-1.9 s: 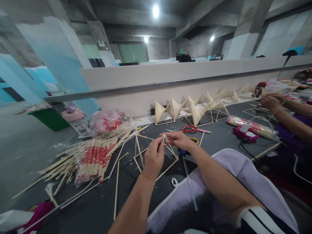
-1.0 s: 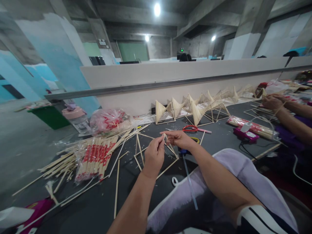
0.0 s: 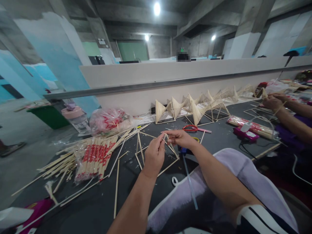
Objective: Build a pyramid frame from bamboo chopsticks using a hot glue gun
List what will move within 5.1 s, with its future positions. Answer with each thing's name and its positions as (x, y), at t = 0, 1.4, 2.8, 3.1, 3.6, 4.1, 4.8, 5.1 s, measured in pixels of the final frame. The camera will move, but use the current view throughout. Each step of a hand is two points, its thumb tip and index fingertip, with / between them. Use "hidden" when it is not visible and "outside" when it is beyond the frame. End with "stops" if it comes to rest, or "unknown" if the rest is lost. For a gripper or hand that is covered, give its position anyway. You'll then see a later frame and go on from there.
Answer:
left hand: (164, 143)/(165, 135) (163, 143)/(165, 134) (164, 143)/(167, 134) (164, 143)/(166, 134) (164, 143)/(166, 134) (164, 143)/(166, 134) (112, 144)/(111, 140) (148, 142)/(150, 137)

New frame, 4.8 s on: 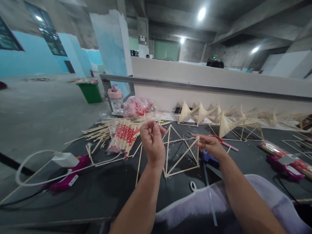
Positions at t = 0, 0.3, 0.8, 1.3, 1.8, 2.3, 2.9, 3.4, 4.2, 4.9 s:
bamboo chopstick pyramid frame: (181, 153) (182, 152) (185, 149) stops
left hand: (157, 127)/(156, 123) (183, 136)/(185, 132) (197, 142)/(198, 133) (195, 142)/(199, 133) (195, 142)/(198, 133) (194, 142)/(197, 133) (195, 142)/(199, 134) (194, 140)/(193, 132) (193, 141)/(195, 134) (195, 141)/(196, 135)
right hand: (198, 145)/(192, 136) (197, 144)/(191, 135) (196, 142)/(189, 133) (197, 141)/(192, 130) (196, 142)/(192, 129) (197, 142)/(191, 133) (197, 143)/(191, 132) (197, 143)/(191, 131) (197, 143)/(191, 135) (197, 144)/(191, 134)

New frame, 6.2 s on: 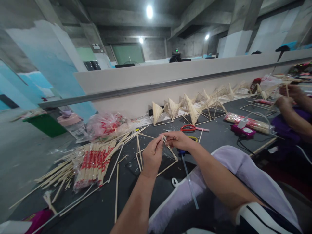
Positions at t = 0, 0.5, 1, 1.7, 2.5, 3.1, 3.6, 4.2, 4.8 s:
blue hot glue gun: (181, 152) (181, 152) (181, 152) (181, 152) (181, 152) (183, 148) (197, 135) (183, 136) (178, 135)
right hand: (166, 144)/(159, 137) (167, 144)/(160, 137) (167, 144)/(160, 136) (167, 145)/(161, 132) (183, 121)/(183, 127) (194, 152)/(184, 142) (195, 145)/(190, 141) (184, 146)/(188, 142) (178, 146)/(187, 142)

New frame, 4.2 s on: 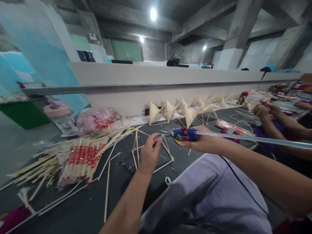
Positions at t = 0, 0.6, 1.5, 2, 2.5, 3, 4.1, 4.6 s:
blue hot glue gun: (185, 134) (180, 133) (180, 134) (181, 132) (184, 132) (183, 132) (191, 146) (191, 146)
right hand: (182, 145)/(185, 142) (176, 144)/(184, 142) (176, 144)/(183, 141) (177, 143)/(182, 141) (180, 141)/(184, 141) (179, 143)/(179, 140) (172, 142)/(168, 136) (168, 141)/(163, 134)

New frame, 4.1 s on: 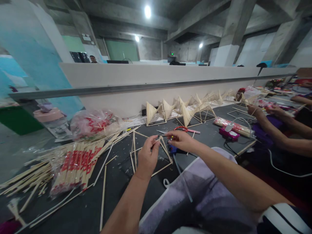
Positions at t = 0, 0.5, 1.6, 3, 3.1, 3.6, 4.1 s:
left hand: (159, 144)/(156, 137) (160, 145)/(157, 139) (160, 145)/(162, 142) (160, 145)/(161, 141) stops
right hand: (169, 143)/(165, 137) (165, 143)/(159, 135) stops

